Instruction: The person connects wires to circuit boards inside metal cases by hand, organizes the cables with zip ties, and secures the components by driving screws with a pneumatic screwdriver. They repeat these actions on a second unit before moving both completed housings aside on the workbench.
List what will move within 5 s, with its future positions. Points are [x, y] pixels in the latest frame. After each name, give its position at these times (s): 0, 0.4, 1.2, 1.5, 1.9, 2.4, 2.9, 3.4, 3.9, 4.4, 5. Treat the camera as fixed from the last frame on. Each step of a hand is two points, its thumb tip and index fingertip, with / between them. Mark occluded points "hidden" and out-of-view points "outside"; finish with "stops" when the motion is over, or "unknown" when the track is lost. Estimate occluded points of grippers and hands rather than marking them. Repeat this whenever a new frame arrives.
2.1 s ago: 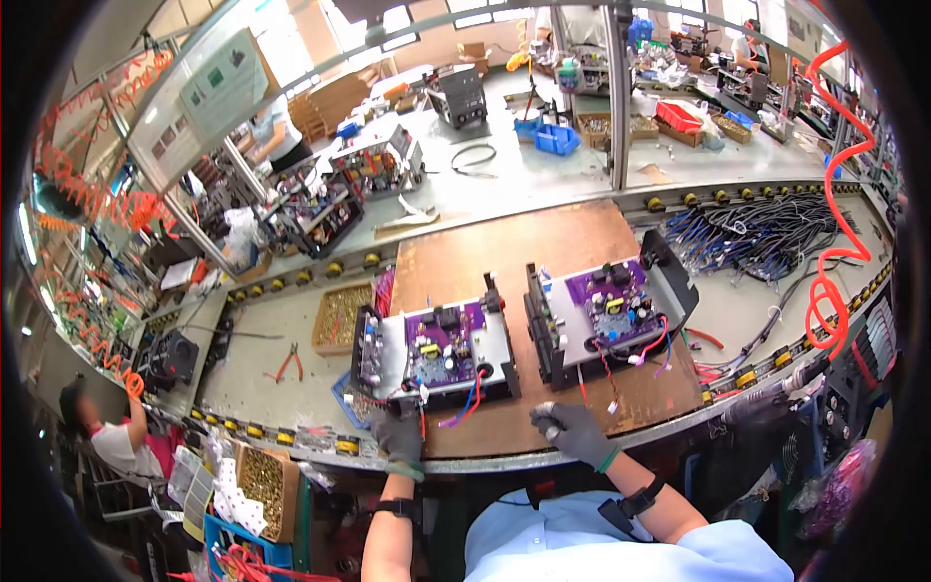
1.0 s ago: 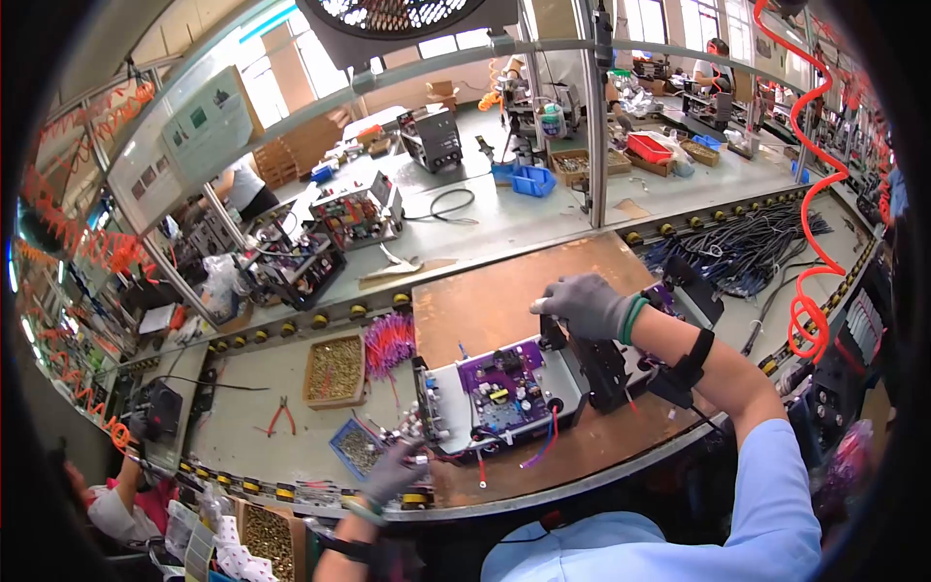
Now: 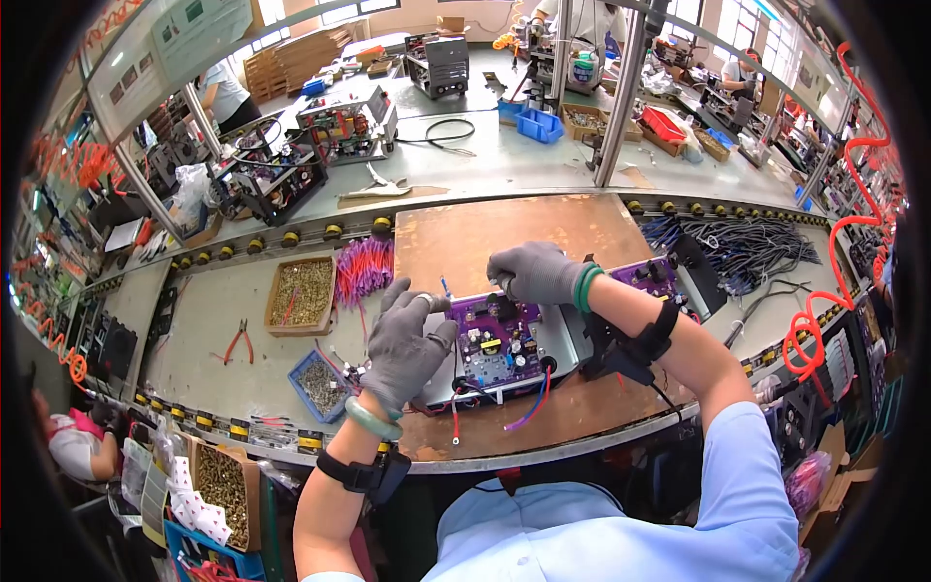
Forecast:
blue lead with purple terminal: [532, 409] [532, 409] [532, 409] [542, 371] [552, 326] [546, 313] hidden hidden hidden hidden [535, 351]
left hand: [450, 327]/[443, 307] [452, 331]/[444, 309] [448, 330]/[445, 307] [479, 438]/[507, 413] [488, 347]/[500, 313] [523, 334]/[519, 328] [433, 330]/[434, 308] [437, 327]/[440, 311] [429, 330]/[435, 311] [436, 330]/[435, 312] [416, 324]/[418, 299]
right hand: [504, 278]/[498, 279] [527, 288]/[530, 287] [526, 301]/[523, 293] [546, 406]/[531, 399] [537, 338]/[535, 331] [541, 326]/[542, 321] [531, 330]/[532, 331] [535, 332]/[532, 328] [519, 336]/[518, 333] [539, 341]/[519, 330] [531, 335]/[521, 330]

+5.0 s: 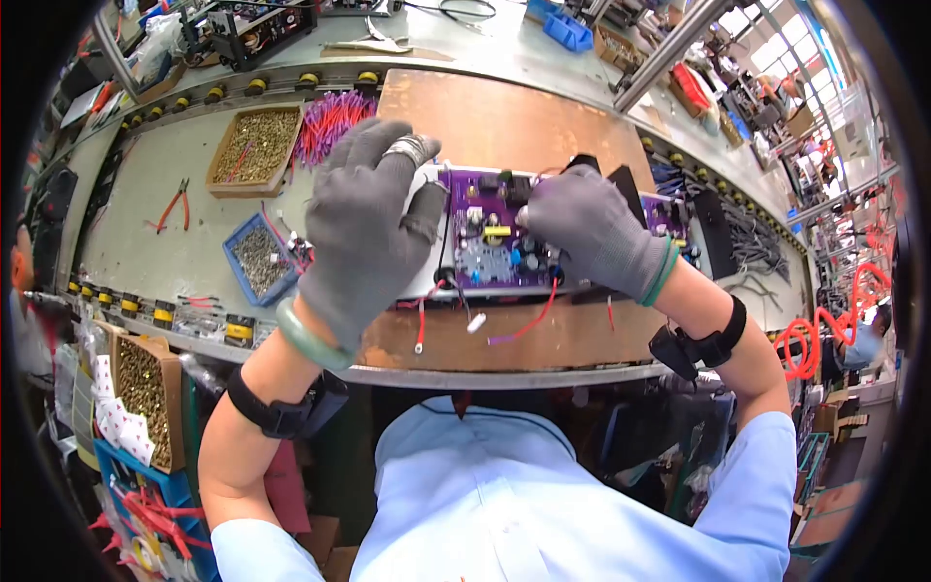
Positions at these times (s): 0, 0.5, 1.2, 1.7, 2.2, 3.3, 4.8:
blue lead with purple terminal: [554, 256] [563, 234] stops
red lead with purple terminal: [535, 317] [524, 318] [543, 318] [572, 255] [562, 255] [557, 243] [558, 231]
twisted red-black lead with white plug: [464, 300] [464, 300] [464, 300] [464, 300] [464, 300] [464, 300] [427, 227]
left hand: [415, 181]/[428, 144] [516, 343]/[512, 324] [537, 313]/[543, 333] [585, 321]/[572, 301] [527, 342]/[531, 317] [490, 377]/[499, 356] [443, 168]/[441, 194]
right hand: [548, 235]/[538, 225] [547, 335]/[544, 324] [559, 335]/[553, 316] [576, 228]/[584, 222] [559, 215]/[560, 211] [547, 216]/[554, 213] [464, 319]/[448, 313]

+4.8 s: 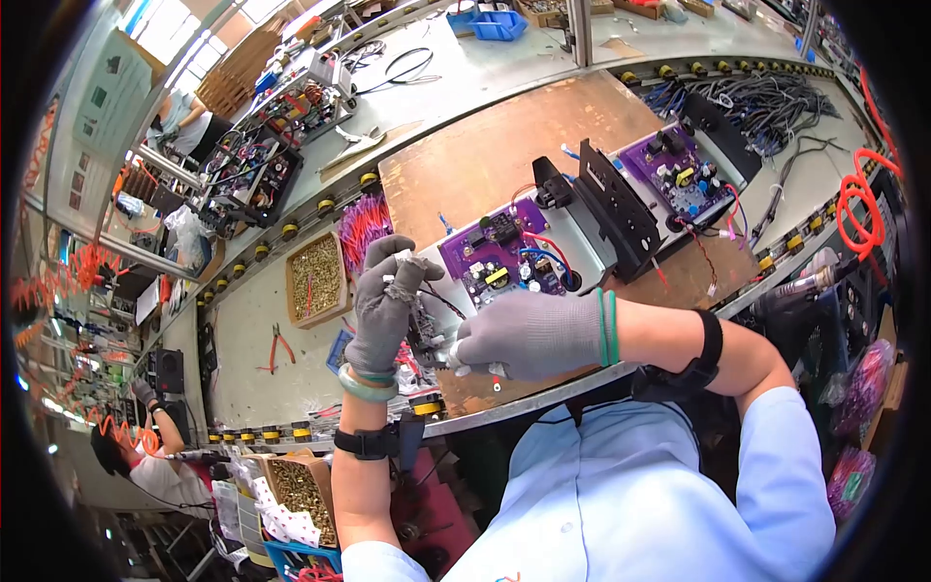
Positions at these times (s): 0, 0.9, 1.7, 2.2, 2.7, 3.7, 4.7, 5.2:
left hand: [417, 259]/[435, 272] [409, 266]/[430, 269] [406, 268]/[422, 265] [407, 323]/[391, 286] [412, 302]/[374, 254] [410, 313]/[374, 266] [420, 341]/[408, 287] [419, 339]/[404, 289]
right hand: [490, 362]/[477, 361] [466, 329]/[470, 325] [450, 323]/[448, 310] [429, 305]/[419, 302] [427, 281]/[434, 281] [426, 281]/[432, 280] [446, 287]/[443, 283] [442, 287]/[441, 280]

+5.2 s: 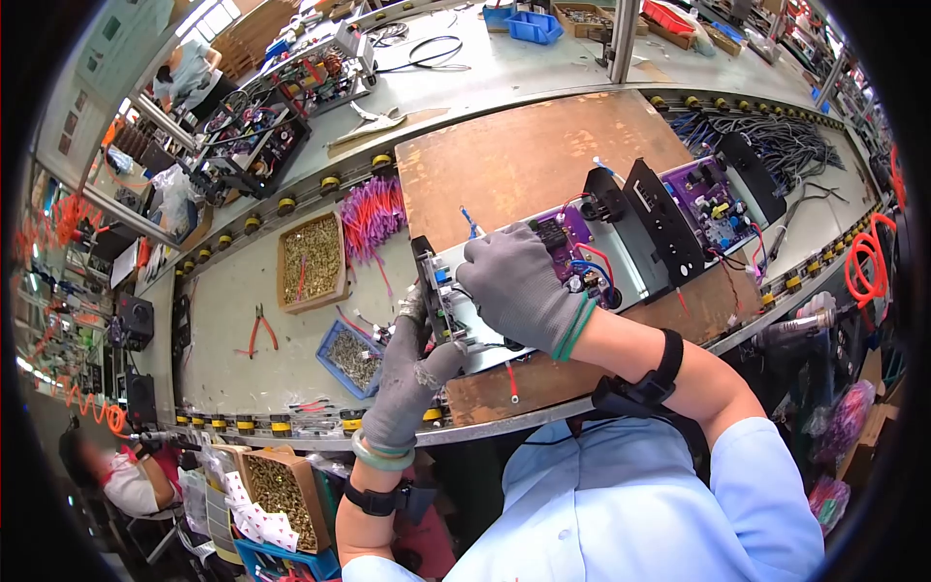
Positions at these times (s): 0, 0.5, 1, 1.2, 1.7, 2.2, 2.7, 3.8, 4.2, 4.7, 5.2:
twisted red-black lead with white plug: [465, 297] [464, 296] [462, 294] [469, 300] [486, 315] stops
short red cable with white plugs: hidden hidden hidden hidden hidden [396, 342] [440, 284] [508, 287] [506, 288] [505, 287] [491, 271]
left hand: [458, 346]/[435, 286] [459, 346]/[438, 291] [458, 343]/[439, 289] [463, 339]/[438, 288] [337, 318]/[334, 312] [395, 356]/[395, 334] [427, 300]/[433, 282] [516, 266]/[518, 260] [515, 264]/[514, 260] [518, 267]/[467, 273] [462, 289]/[478, 256]
right hand: [478, 289]/[478, 281] [479, 288]/[477, 285] [478, 292]/[479, 288] [469, 294]/[469, 287] [585, 247]/[571, 224] [580, 257]/[573, 247] [519, 295]/[504, 255] [605, 250]/[608, 241] [605, 247]/[609, 238] [604, 246]/[606, 238] [524, 274]/[512, 250]

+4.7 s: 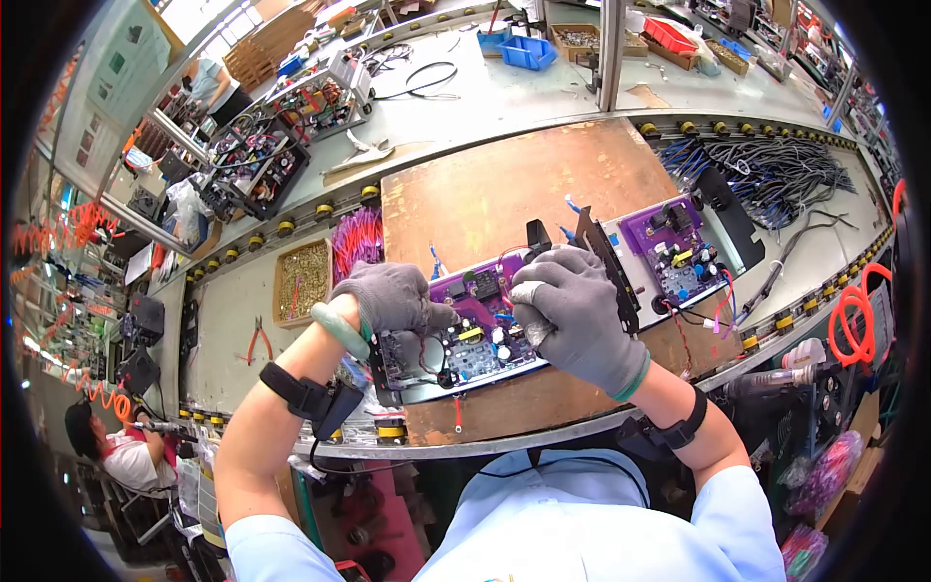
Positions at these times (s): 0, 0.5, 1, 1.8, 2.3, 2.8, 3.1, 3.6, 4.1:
short red cable with white plugs: [441, 332] [407, 325] [378, 307] [400, 313] hidden hidden hidden [404, 304] [404, 304]
left hand: [451, 315]/[411, 316] [382, 338]/[396, 312] [369, 312]/[366, 301] [386, 346]/[378, 322] [387, 347]/[378, 330] [387, 352]/[385, 338] [387, 340]/[380, 328] [351, 289]/[349, 297] [344, 290]/[345, 298]
right hand: [521, 305]/[521, 298] [439, 328]/[429, 307] [397, 315]/[397, 306] [418, 305]/[415, 305] [420, 308]/[416, 307] [420, 308]/[417, 305] [413, 313]/[412, 310] [507, 302]/[502, 285] [508, 300]/[507, 290]

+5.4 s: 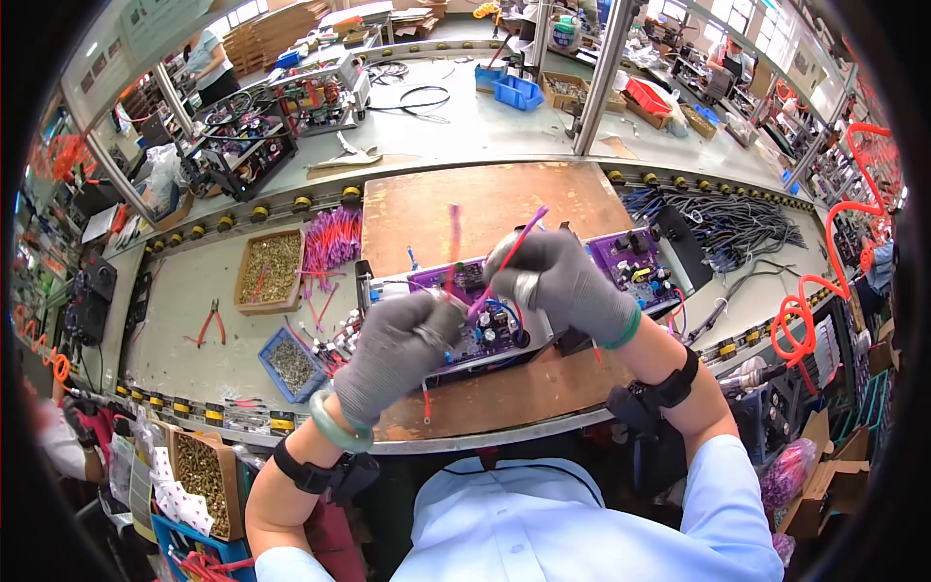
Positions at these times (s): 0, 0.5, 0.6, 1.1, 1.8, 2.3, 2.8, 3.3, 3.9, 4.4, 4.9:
red jumper wire with purple ends: [508, 259] [507, 283] [508, 284] [498, 294] [506, 335] [501, 329] [488, 310] [498, 268] [492, 261] [493, 255] [501, 279]
red jumper wire with purple ends: [451, 269] [387, 234] [383, 231] [388, 249] [469, 274] [445, 279] [450, 287] [455, 264] [451, 272] [471, 271] [489, 257]
left hand: [465, 312]/[469, 324] [405, 266]/[420, 259] [406, 265]/[418, 253] [410, 275]/[418, 261] [470, 302]/[470, 299] [449, 302]/[450, 298] [454, 305]/[456, 296] [469, 287]/[465, 288] [471, 295]/[465, 291] [477, 287]/[462, 288] [476, 291]/[476, 290]
right hand: [495, 291]/[489, 287] [506, 293]/[499, 286] [510, 295]/[501, 290] [499, 296]/[494, 291] [491, 303]/[494, 302] [506, 308]/[502, 300] [498, 305]/[497, 297] [494, 271]/[506, 270] [495, 268]/[502, 261] [498, 268]/[499, 259] [506, 263]/[506, 252]

